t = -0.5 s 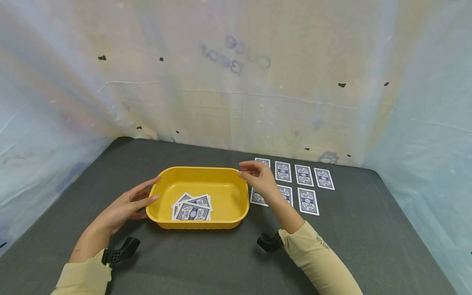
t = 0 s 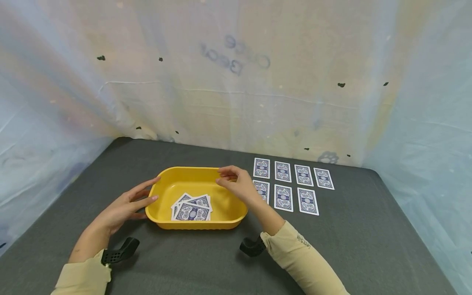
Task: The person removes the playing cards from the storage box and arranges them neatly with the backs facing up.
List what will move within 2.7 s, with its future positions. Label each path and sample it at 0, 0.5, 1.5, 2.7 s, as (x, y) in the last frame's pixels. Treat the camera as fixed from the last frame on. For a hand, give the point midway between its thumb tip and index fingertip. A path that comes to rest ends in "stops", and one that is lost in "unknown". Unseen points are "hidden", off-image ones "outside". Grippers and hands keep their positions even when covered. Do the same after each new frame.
blue-backed playing card: (192, 212) (192, 212) (192, 210) (207, 196)
right hand: (214, 177) (195, 190) (189, 209) (200, 197)

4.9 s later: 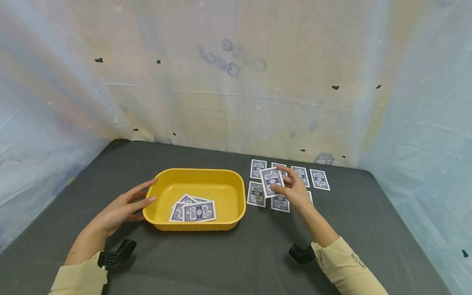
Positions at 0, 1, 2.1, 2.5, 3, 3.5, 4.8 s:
blue-backed playing card: (273, 182) (300, 191) (321, 200) (325, 203) stops
right hand: (271, 177) (300, 187) (322, 197) (326, 200) (325, 202) (325, 204) (276, 179)

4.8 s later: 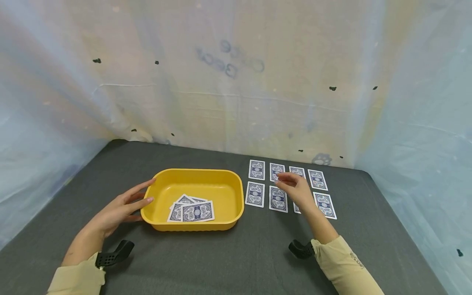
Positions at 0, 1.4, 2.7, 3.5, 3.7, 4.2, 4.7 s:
blue-backed playing card: (198, 212) (198, 212) (197, 212) (195, 206) (196, 201) (203, 188) (219, 185)
right hand: (274, 179) (208, 181) (193, 212) (193, 201) (197, 192) (207, 180) (221, 180)

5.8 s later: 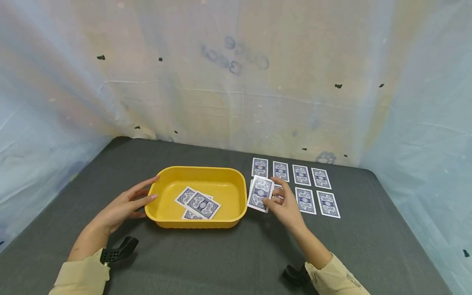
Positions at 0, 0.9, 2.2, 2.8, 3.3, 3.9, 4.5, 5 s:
blue-backed playing card: (260, 194) (259, 218) (256, 223) stops
right hand: (263, 190) (261, 211) (257, 213) (234, 192) (208, 191) (191, 197) (193, 204) (197, 203)

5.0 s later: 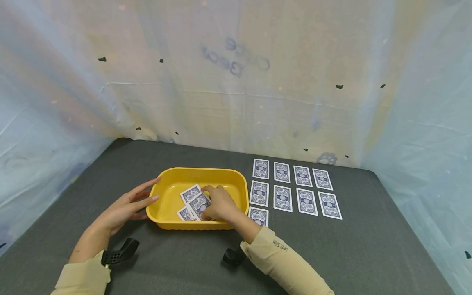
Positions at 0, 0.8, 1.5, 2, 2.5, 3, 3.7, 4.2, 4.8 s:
blue-backed playing card: (203, 206) (206, 205) (218, 199) (233, 199) (253, 201) (269, 212) (279, 222) (282, 225) (285, 228)
right hand: (198, 204) (206, 196) (220, 191) (235, 190) (256, 194) (271, 204) (280, 213) (283, 218) (286, 223)

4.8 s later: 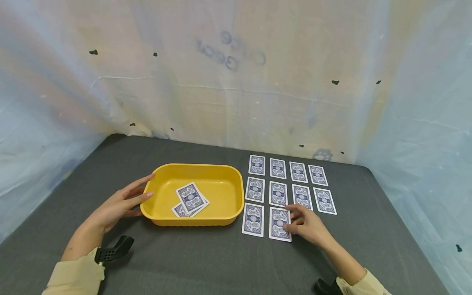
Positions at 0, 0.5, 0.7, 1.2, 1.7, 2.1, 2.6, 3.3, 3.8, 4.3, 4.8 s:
right hand: (281, 220) (280, 219) (280, 221) (278, 212) (266, 201) (252, 193) (236, 186) (210, 181) (199, 183) (190, 188) (186, 192)

